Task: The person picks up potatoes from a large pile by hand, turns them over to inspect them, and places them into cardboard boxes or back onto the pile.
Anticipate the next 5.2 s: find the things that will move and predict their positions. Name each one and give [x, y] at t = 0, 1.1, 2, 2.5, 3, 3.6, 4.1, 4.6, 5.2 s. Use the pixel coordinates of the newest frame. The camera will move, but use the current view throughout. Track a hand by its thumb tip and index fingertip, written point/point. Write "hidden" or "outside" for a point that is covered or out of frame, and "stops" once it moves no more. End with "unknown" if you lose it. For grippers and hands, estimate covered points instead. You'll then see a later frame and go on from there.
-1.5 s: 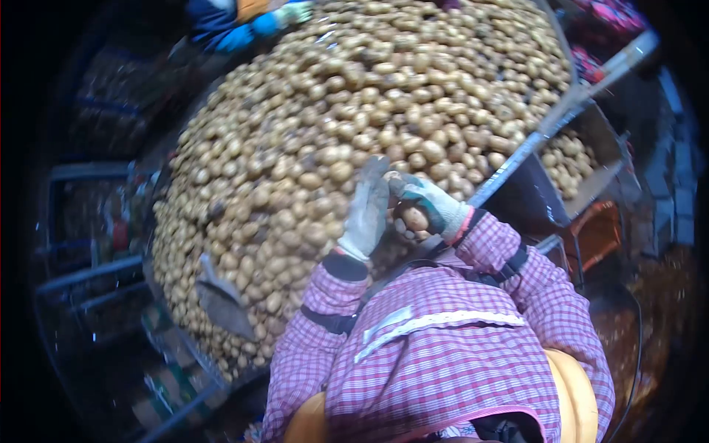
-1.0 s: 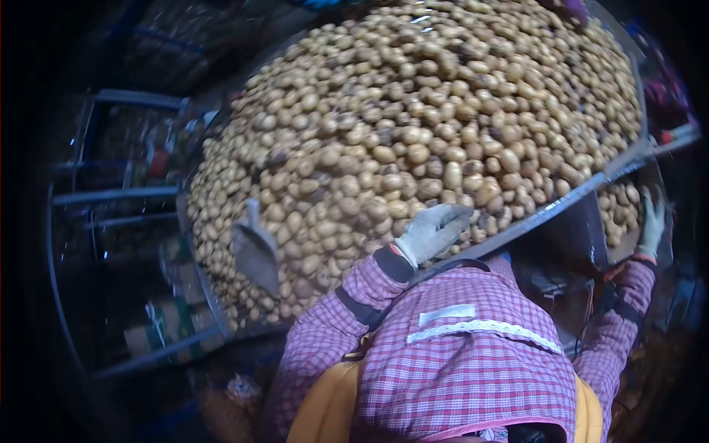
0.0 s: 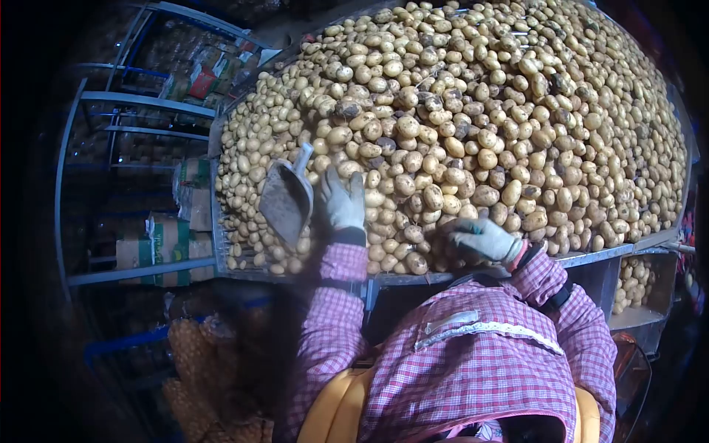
oval dirt-marked potato: hidden hidden [401, 167] [461, 209] [472, 221] [492, 212] [488, 219] [489, 225] [490, 232]
left hand: [359, 176]/[329, 166] [531, 125]/[515, 99] [396, 166]/[398, 152] [456, 195]/[457, 185] [482, 200]/[489, 206] [508, 223]/[487, 187] [476, 198]/[482, 191] [466, 216]/[471, 212] [443, 142]/[440, 124]
right hand: [455, 239]/[445, 230] [507, 188]/[509, 158] [477, 183]/[467, 180] [472, 208]/[463, 210] [480, 223]/[475, 211] [505, 207]/[490, 209] [505, 213]/[489, 204] [475, 223]/[474, 225] [493, 226]/[481, 220]

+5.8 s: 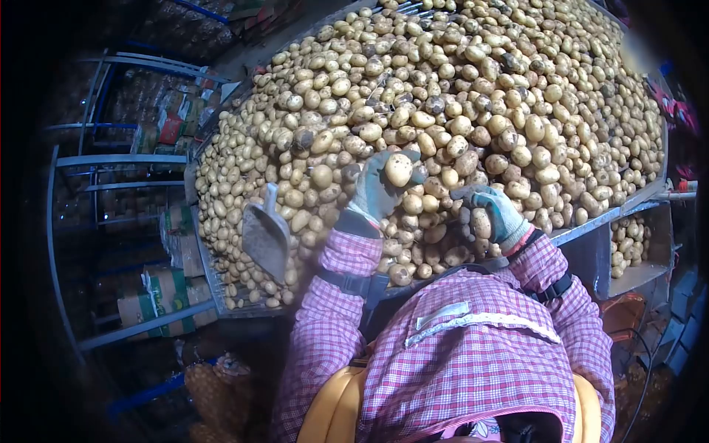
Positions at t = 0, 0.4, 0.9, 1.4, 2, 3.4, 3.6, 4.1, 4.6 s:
left hand: [388, 152]/[412, 154] [343, 152]/[331, 143] [329, 148]/[307, 135] [403, 170]/[394, 148] [322, 138]/[305, 135] [470, 203]/[474, 195] [458, 204]/[460, 191] [350, 192]/[343, 186] [387, 168]/[404, 165]
right hand: [466, 216]/[454, 203] [484, 189]/[473, 196] [474, 206]/[460, 200] [469, 194]/[461, 198] [468, 192]/[463, 201] [657, 230]/[661, 218] [623, 182]/[618, 171] [476, 176]/[470, 175] [449, 192]/[442, 183]

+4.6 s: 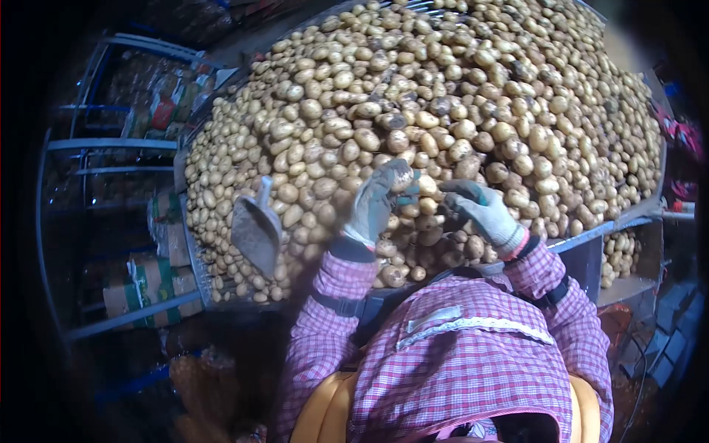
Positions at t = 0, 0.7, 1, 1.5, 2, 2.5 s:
pale spotted potato: [401, 179] [469, 212] [476, 215] [477, 221] [477, 227] [475, 212]
left hand: [390, 169]/[407, 166] [470, 196]/[476, 191] [472, 196]/[482, 203] [475, 218]/[477, 218] [479, 213]/[482, 219] [453, 188]/[465, 197]
right hand: [453, 198]/[445, 187] [473, 219]/[464, 198] [472, 232]/[477, 199] [469, 247]/[477, 218] [469, 246]/[472, 212] [477, 227]/[471, 198]

